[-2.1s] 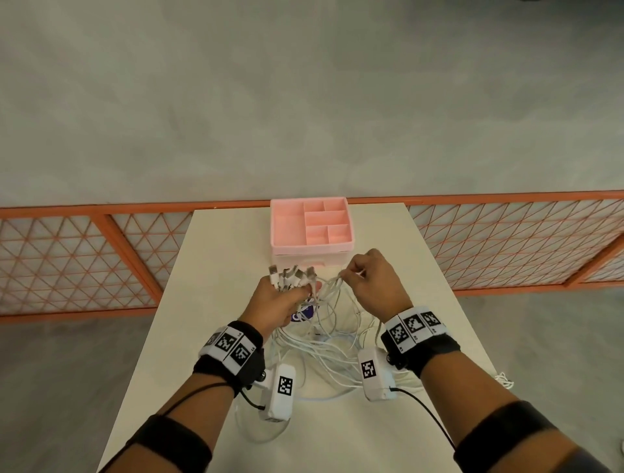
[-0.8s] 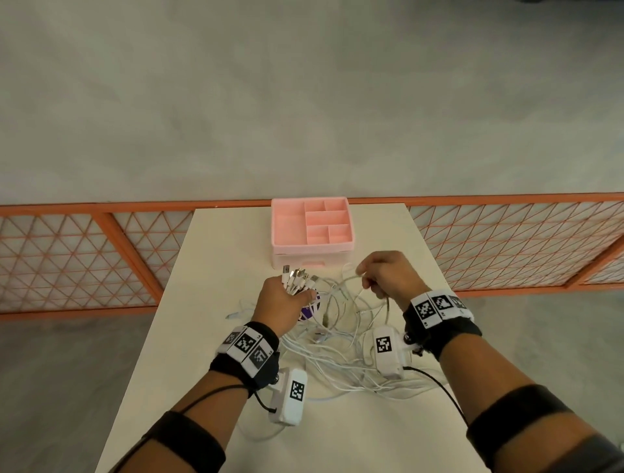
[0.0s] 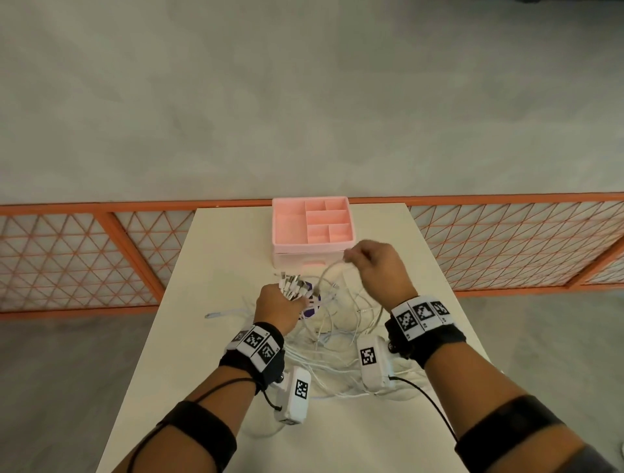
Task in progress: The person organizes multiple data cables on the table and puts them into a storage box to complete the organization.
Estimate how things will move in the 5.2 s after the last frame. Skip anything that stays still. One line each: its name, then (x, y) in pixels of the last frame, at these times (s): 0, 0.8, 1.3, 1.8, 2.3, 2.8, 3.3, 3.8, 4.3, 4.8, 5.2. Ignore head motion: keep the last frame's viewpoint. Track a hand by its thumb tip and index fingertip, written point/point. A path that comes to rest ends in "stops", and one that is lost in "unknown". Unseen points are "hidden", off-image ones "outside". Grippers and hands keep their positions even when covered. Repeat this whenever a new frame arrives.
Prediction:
bundle of white data cables: (317, 351) (320, 345) (320, 327) (317, 341) (322, 357) (327, 360) (328, 364) (313, 344) (308, 351) (313, 347) (295, 324)
white data cable: (336, 264) (306, 288) (361, 301) (463, 271) (433, 334) (417, 267) (422, 331) hidden hidden hidden hidden
left hand: (306, 298)/(295, 302) (288, 266)/(299, 276) (245, 252)/(252, 259) (239, 259)/(244, 267) (275, 264)/(284, 275) (279, 270)/(285, 282) (315, 283)/(322, 289) (318, 301)/(329, 299) (306, 313)/(316, 316) (309, 276)/(314, 287) (292, 293)/(299, 307)
right hand: (346, 250)/(345, 262) (309, 290)/(308, 300) (371, 305)/(369, 310) (553, 262)/(551, 268) (486, 346)/(489, 359) (496, 302)/(490, 301) (470, 336)/(481, 326) (297, 260)/(287, 262) (298, 278)/(283, 282) (293, 285)/(292, 275) (293, 329)/(302, 351)

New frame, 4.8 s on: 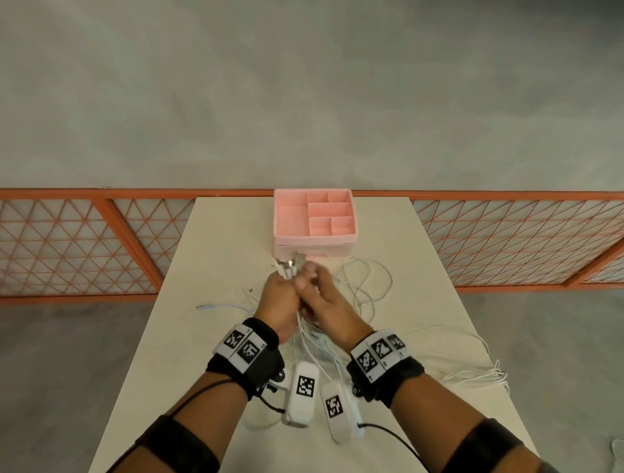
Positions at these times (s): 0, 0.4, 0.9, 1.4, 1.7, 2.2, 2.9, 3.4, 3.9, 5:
bundle of white data cables: (314, 341) (296, 318) (317, 319) (325, 384) (319, 376) (297, 366) (293, 349) (304, 339) (304, 301) (300, 307)
white data cable: hidden hidden (340, 341) (340, 341) (340, 341) (322, 336) (309, 274) (295, 283) (347, 310) (309, 232)
left hand: (312, 269)/(316, 281) (293, 287)/(300, 300) (242, 264)/(249, 272) (269, 298)/(281, 305) (270, 295)/(280, 303) (271, 294)/(277, 304) (286, 289)/(289, 296) (285, 271)/(295, 285) (219, 230)/(234, 238) (303, 255)/(305, 256)
right hand: (295, 279)/(294, 268) (294, 323)/(303, 346) (408, 336)/(423, 346) (480, 410)/(481, 391) (385, 321)/(381, 325) (342, 328)/(338, 330) (317, 267)/(318, 272) (297, 288)/(286, 273) (383, 325)/(381, 329) (321, 218)/(307, 231)

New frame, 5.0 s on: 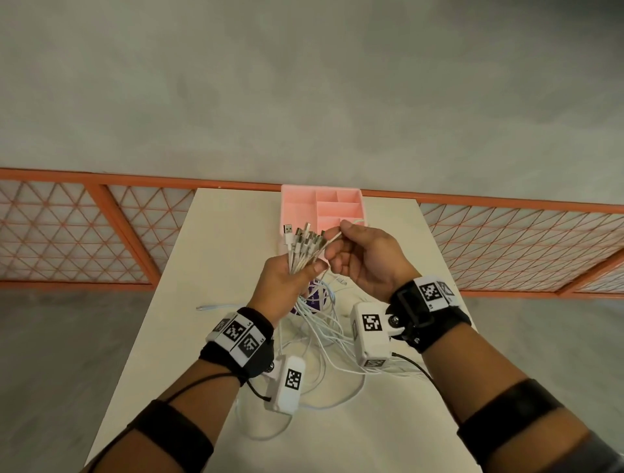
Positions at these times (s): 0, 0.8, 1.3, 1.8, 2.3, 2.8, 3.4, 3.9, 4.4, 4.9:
bundle of white data cables: (314, 317) (311, 286) (314, 313) (306, 308) (308, 301) (310, 316) (309, 314) (310, 305) (315, 326) (324, 329)
white data cable: (331, 240) (310, 148) (340, 202) (333, 195) (333, 187) (343, 198) (326, 205) (339, 209) (370, 137) (427, 332)
left hand: (319, 262)/(320, 262) (269, 193)/(284, 207) (305, 237)/(309, 241) (306, 249)/(311, 255) (309, 226)/(320, 235) (309, 247)/(314, 245) (307, 246)/(309, 253) (313, 237)/(317, 244) (301, 251)/(307, 255) (275, 236)/(286, 244)
right hand: (341, 224)/(325, 237) (356, 321)/(363, 331) (338, 227)/(338, 238) (331, 215)/(329, 220) (304, 299)/(304, 303) (324, 232)/(328, 237) (317, 251)/(320, 248) (317, 284)/(321, 287) (384, 163)/(384, 169) (531, 294)/(534, 303)

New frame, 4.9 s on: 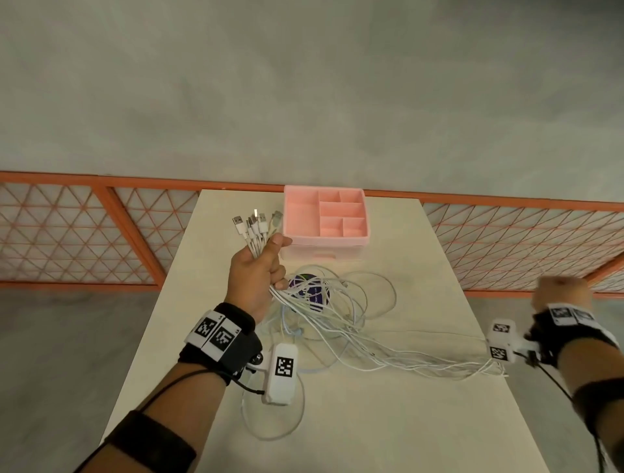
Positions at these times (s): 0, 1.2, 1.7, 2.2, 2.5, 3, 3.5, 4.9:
bundle of white data cables: (327, 327) (333, 321) (336, 321) (335, 325) (337, 321) (323, 312) (345, 351) (310, 369)
white data cable: (429, 330) (469, 262) (446, 313) (436, 330) hidden hidden hidden hidden
left hand: (277, 236)/(289, 243) (271, 219)/(285, 229) (280, 220)/(293, 230) (280, 230)/(292, 242) (302, 226)/(308, 248) (246, 232)/(254, 253) (309, 281)/(318, 295) (314, 322)/(314, 333)
right hand: (534, 293)/(538, 302) (466, 238)/(461, 242) (554, 328)/(564, 365) (529, 310)/(535, 307) (355, 259)/(358, 241) (373, 346)/(383, 357) (482, 360)/(492, 359) (301, 300)/(309, 281)

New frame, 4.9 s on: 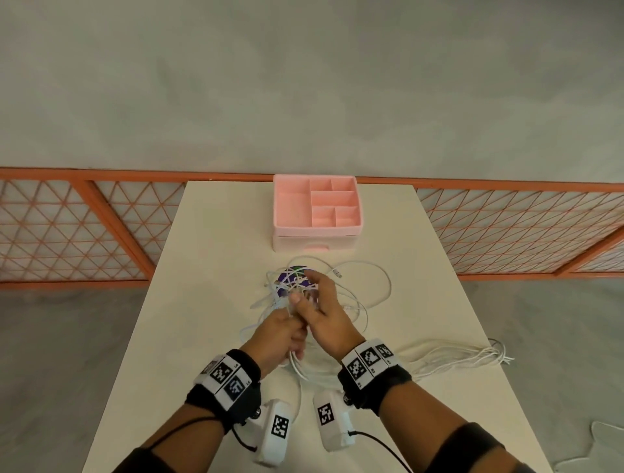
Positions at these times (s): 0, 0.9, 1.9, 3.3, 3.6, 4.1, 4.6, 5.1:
bundle of white data cables: (304, 366) (308, 341) (304, 329) (318, 328) (328, 343) (327, 346) (319, 315) (311, 340)
white data cable: (380, 273) (380, 273) (315, 210) (318, 276) (367, 171) (414, 157) (337, 247) (350, 209)
left hand: (307, 317)/(308, 329) (276, 269)/(278, 285) (288, 261)/(297, 264) (314, 260)/(325, 270) (299, 271)/(308, 278) (279, 275)/(287, 281) (308, 242)/(322, 245) (289, 270)/(302, 270)
right hand: (293, 295)/(301, 275) (321, 357)/(313, 318) (305, 214)/(291, 224) (318, 279)/(319, 292) (393, 137)/(379, 163) (466, 147)/(443, 161) (302, 290)/(299, 283) (328, 246)/(321, 248)

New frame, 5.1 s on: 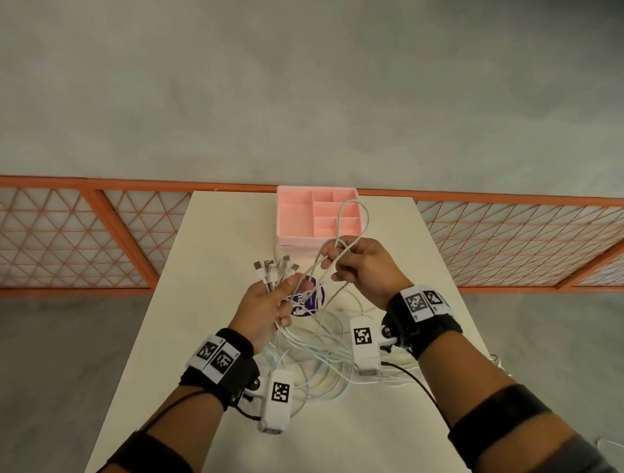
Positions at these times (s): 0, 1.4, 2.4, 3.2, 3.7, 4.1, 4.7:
bundle of white data cables: (312, 346) (309, 349) (319, 344) (331, 352) (324, 354) (302, 326) (313, 339)
white data cable: (351, 219) (372, 281) (411, 289) (439, 325) hidden hidden hidden
left hand: (292, 277)/(304, 278) (276, 283)/(281, 289) (271, 280)/(271, 294) (272, 275)/(278, 288) (289, 276)/(292, 292) (305, 298)/(310, 304) (303, 287)/(318, 291)
right hand: (330, 254)/(323, 256) (326, 271)/(318, 284) (357, 330)/(360, 337) (530, 331)/(523, 320) (377, 278)/(379, 268) (275, 259)/(272, 264) (280, 268)/(299, 238)

